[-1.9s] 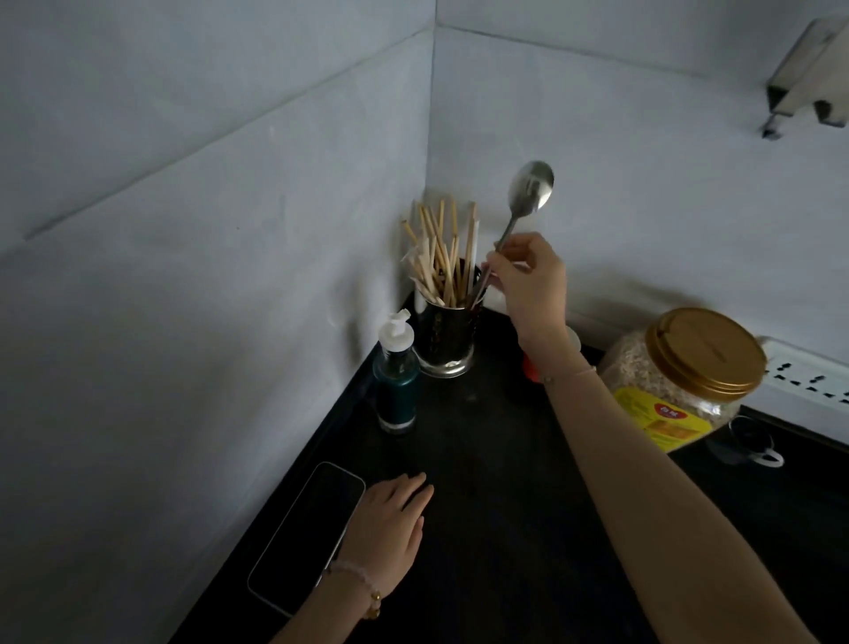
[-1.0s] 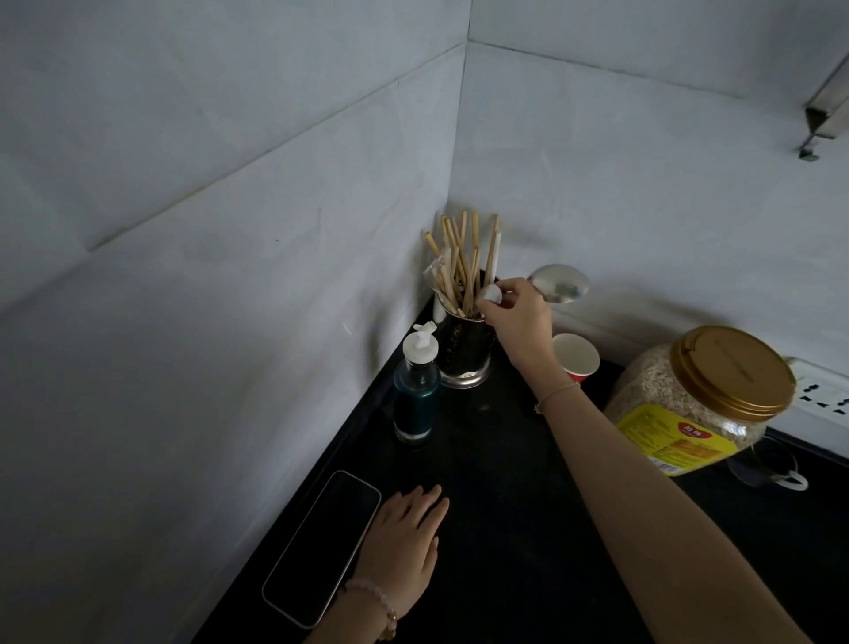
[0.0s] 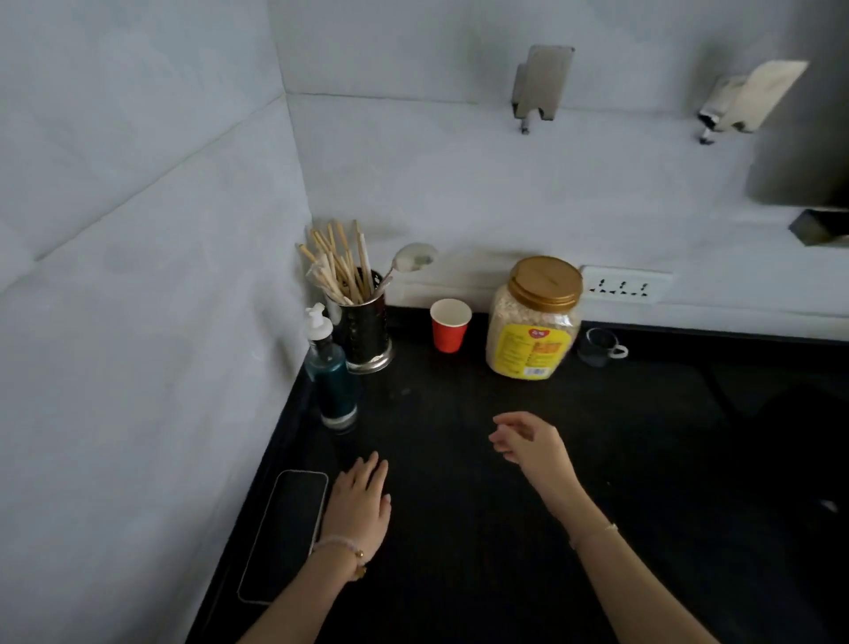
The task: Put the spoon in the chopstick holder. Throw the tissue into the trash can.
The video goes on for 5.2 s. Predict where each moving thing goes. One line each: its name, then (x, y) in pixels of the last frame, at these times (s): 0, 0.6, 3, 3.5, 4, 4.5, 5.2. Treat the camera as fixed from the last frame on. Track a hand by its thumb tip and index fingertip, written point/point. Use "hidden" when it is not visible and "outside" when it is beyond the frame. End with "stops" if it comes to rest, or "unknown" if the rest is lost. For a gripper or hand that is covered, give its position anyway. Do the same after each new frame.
left hand: (388, 489)/(383, 453) outside unknown
right hand: (501, 429)/(493, 420) outside unknown

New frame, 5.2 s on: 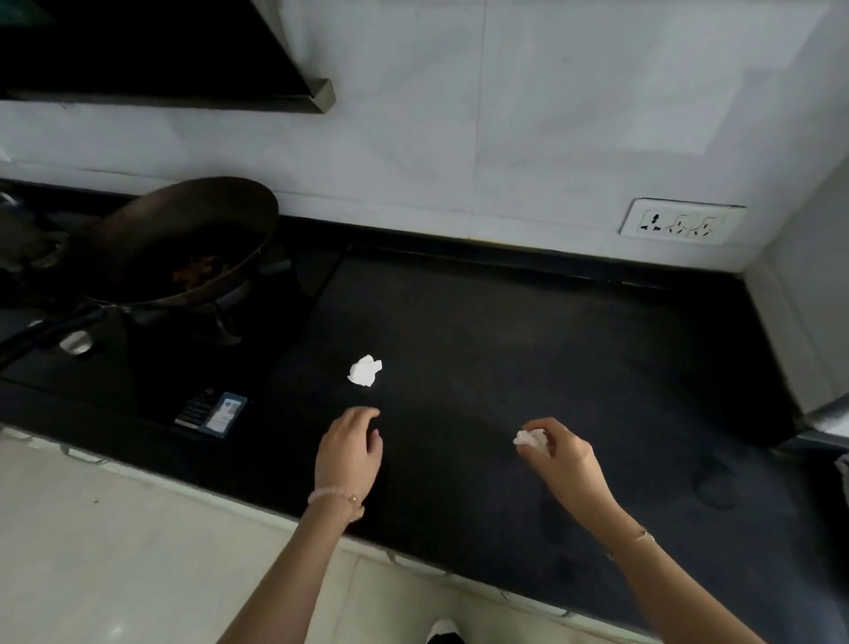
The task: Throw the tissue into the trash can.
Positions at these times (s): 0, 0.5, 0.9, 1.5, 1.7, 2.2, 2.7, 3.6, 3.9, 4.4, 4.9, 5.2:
crumpled white tissue: (531, 440) (535, 426) (531, 420) (463, 582) outside outside hidden hidden hidden hidden outside outside
crumpled white tissue: (363, 370) (367, 371) (337, 404) outside outside hidden hidden hidden hidden hidden outside outside
left hand: (377, 426)/(378, 405) (368, 372)/(362, 363) (352, 403)/(344, 392) outside outside unknown
right hand: (518, 440)/(521, 435) (522, 421)/(522, 421) (518, 415)/(515, 417) (457, 612)/(451, 610) outside outside unknown

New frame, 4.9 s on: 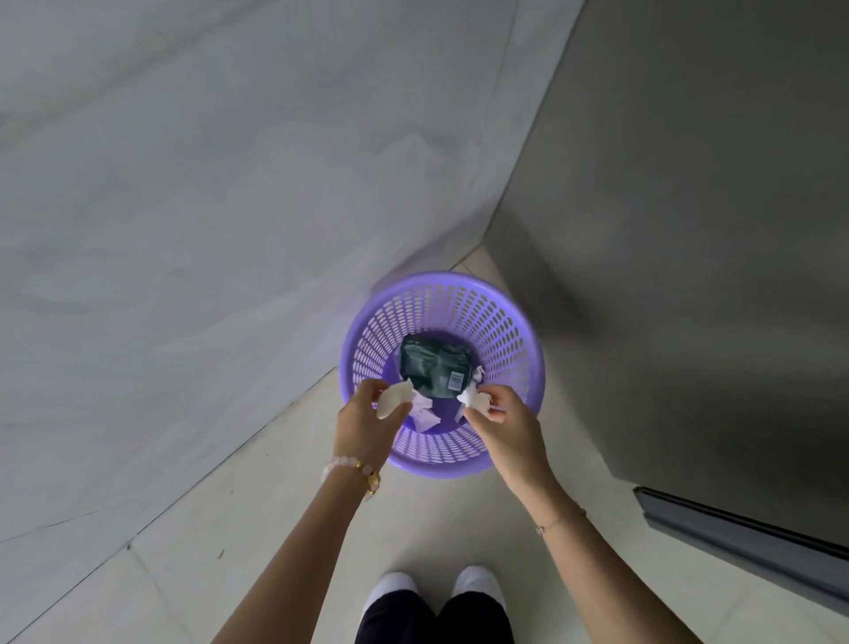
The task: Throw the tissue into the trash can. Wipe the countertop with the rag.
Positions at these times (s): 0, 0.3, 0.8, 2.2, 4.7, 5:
crumpled white tissue: (474, 400) (438, 426) (438, 426) (438, 426) hidden hidden
crumpled white tissue: (394, 398) (419, 402) (419, 402) (419, 402) hidden hidden
left hand: (410, 398)/(392, 389) (389, 423)/(380, 403) unknown
right hand: (467, 406)/(471, 396) (515, 450)/(513, 424) unknown

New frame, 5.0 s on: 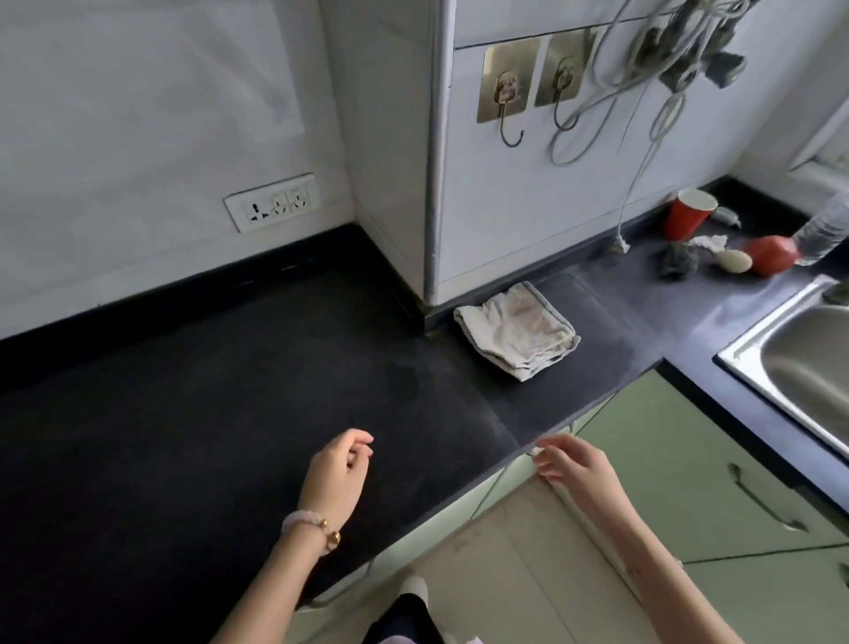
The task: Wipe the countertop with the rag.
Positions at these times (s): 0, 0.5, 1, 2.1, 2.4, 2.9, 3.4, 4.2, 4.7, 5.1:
folded gray-white rag: (517, 329) (517, 329) (519, 322) (470, 352) (449, 372) (438, 359) (435, 351) (400, 349) (428, 354) (369, 373)
left hand: (361, 450)/(376, 442) (360, 427)/(345, 401) (353, 429)/(344, 401) (317, 438)/(302, 410) (316, 437)/(304, 409) (313, 437)/(303, 409) (301, 447)/(297, 413) (287, 447)/(291, 424) (291, 444)/(289, 412) (287, 444)/(288, 412)
right hand: (548, 455)/(532, 450) (500, 369)/(505, 334) (512, 347)/(508, 355) (437, 374)/(432, 356) (424, 403)/(414, 382) (406, 378)/(403, 361) (399, 364)/(398, 349) (361, 368)/(361, 351) (402, 370)/(399, 356) (349, 411)/(340, 392)

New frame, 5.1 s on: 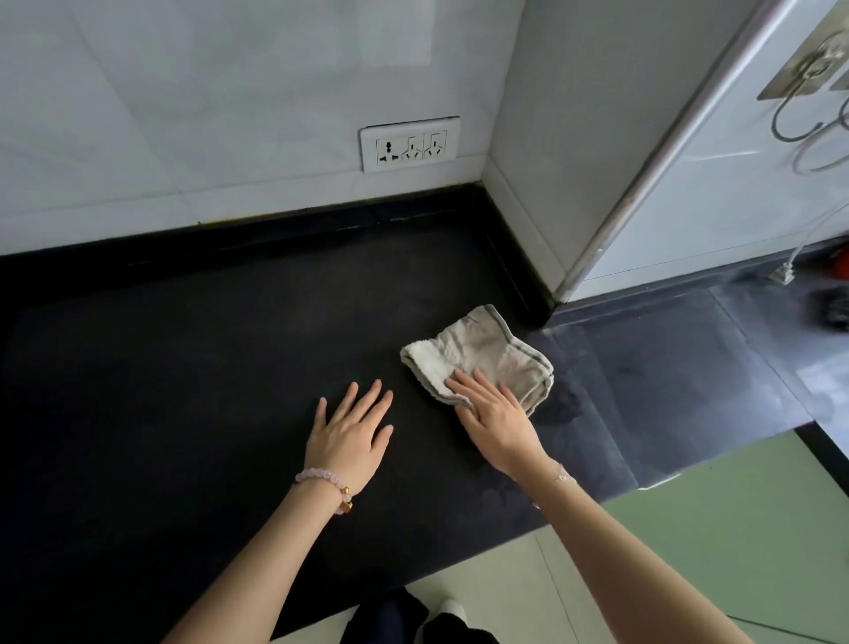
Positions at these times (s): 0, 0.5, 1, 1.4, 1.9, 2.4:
folded gray-white rag: (479, 361) (476, 350) (578, 382) (579, 381) (630, 370) (651, 346)
left hand: (389, 421)/(390, 385) (389, 423)/(390, 387) (386, 425)/(390, 387) (390, 426)/(391, 387) (422, 433)/(414, 399) (445, 441)/(429, 406)
right hand: (459, 401)/(447, 376) (441, 373)/(436, 352) (541, 399)/(537, 376) (544, 396)/(541, 374) (610, 381)/(599, 370) (627, 372)/(612, 352)

